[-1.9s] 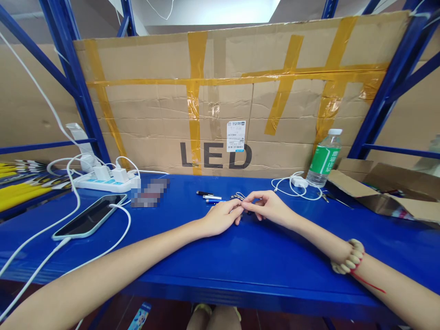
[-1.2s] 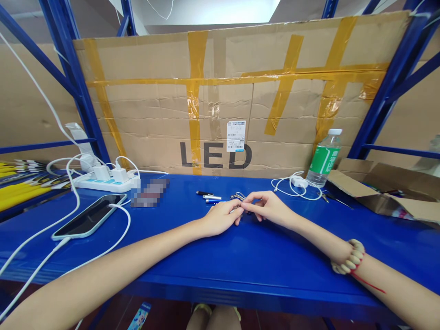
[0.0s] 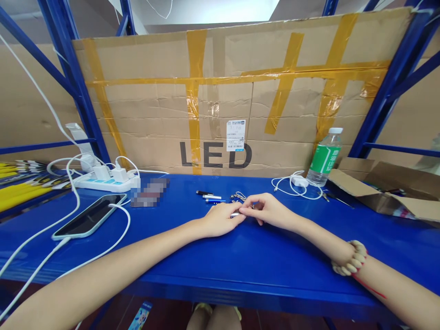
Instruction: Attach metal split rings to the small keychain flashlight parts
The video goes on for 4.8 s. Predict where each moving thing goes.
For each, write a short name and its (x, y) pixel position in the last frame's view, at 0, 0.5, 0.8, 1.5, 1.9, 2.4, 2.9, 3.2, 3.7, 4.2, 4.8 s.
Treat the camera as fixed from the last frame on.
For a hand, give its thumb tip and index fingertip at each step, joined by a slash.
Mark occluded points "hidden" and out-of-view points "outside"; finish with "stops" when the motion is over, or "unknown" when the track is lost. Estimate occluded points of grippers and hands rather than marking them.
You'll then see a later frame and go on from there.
left hand: (243, 215)/(247, 216) (244, 216)/(246, 216) (244, 216)/(247, 216) (244, 216)/(247, 215) (244, 216)/(247, 215) (245, 217)/(249, 215) (244, 217)/(250, 214) (245, 217)/(249, 214) (242, 212)/(242, 221) (242, 203)/(239, 216) (242, 203)/(239, 217)
right hand: (240, 211)/(242, 215) (240, 211)/(241, 215) (240, 211)/(241, 215) (240, 212)/(242, 215) (240, 212)/(242, 216) (240, 213)/(242, 216) (240, 213)/(242, 217) (240, 213)/(241, 216) (240, 209)/(242, 213) (243, 207)/(241, 204) (243, 207)/(241, 204)

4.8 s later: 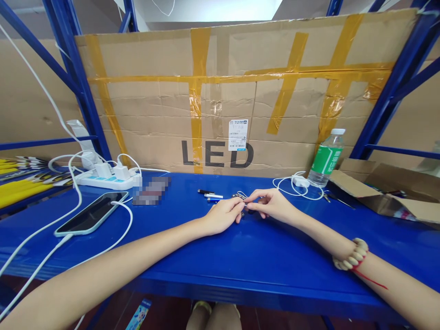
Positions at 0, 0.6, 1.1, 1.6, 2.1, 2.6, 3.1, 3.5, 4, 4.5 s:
left hand: (245, 202)/(242, 216) (245, 204)/(242, 217) (245, 209)/(243, 219) (245, 209)/(244, 219) (245, 209)/(245, 219) (245, 210)/(243, 220) (245, 211)/(243, 220) (246, 212)/(247, 218) stops
right hand: (246, 207)/(244, 204) (246, 207)/(244, 205) (244, 210)/(245, 209) (244, 209)/(245, 210) (244, 207)/(244, 210) (245, 208)/(244, 210) (244, 209)/(244, 211) stops

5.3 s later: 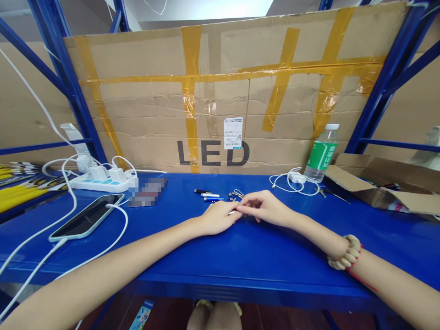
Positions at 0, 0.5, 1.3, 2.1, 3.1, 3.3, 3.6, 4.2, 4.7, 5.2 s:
right hand: (239, 209)/(238, 212) (238, 210)/(237, 213) (238, 211)/(238, 215) (237, 215)/(237, 218) (238, 218)/(237, 221) (239, 218)/(238, 221) stops

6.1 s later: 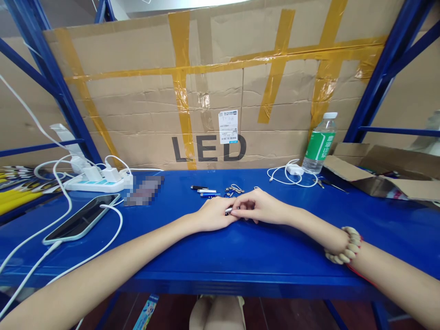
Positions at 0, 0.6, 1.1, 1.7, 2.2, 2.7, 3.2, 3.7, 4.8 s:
small silver keychain flashlight: (229, 211) (228, 211) (230, 210) (231, 207) (229, 197) (230, 199) (229, 196) stops
left hand: (238, 215)/(239, 216) (238, 215)/(240, 215) (240, 213)/(241, 212) (237, 206)/(240, 207) (234, 196)/(239, 202) (234, 199)/(236, 201) (233, 197)/(235, 201) (233, 194)/(237, 198) (231, 196)/(236, 195)
right hand: (234, 214)/(235, 217) (234, 214)/(234, 217) (237, 214)/(234, 214) (235, 207)/(236, 208) (232, 195)/(233, 194) (231, 198)/(233, 196) (234, 196)/(232, 194) (234, 194)/(234, 193) (234, 197)/(230, 192)

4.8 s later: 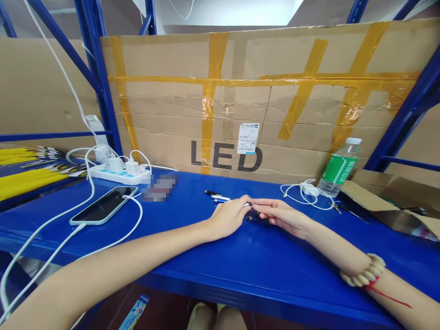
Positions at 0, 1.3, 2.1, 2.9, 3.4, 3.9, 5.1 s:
right hand: (252, 207)/(246, 201) (256, 202)/(250, 198) (254, 204)/(249, 203) (254, 206)/(250, 202) (257, 197)/(253, 195) stops

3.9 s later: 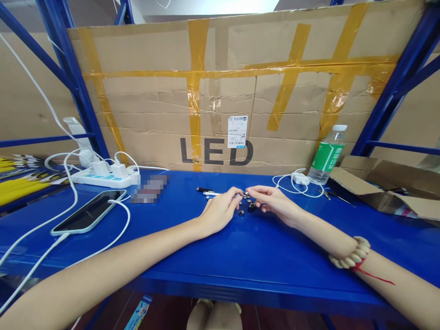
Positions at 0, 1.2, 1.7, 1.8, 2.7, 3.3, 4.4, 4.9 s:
small silver keychain flashlight: (241, 194) (237, 201) (237, 202) (237, 202) (237, 203) (236, 205) (236, 207) (238, 198)
left hand: (240, 196)/(244, 197) (244, 201)/(245, 204) (244, 201)/(245, 205) (244, 201)/(245, 205) (244, 202)/(246, 204) (244, 203)/(245, 206) (244, 205)/(247, 206) (240, 197)/(243, 202)
right hand: (247, 192)/(244, 191) (245, 193)/(242, 193) (245, 193)/(241, 194) (245, 194)/(241, 193) (244, 194)/(241, 195) (244, 194)/(240, 194) (243, 198)/(240, 197) (243, 201)/(240, 199)

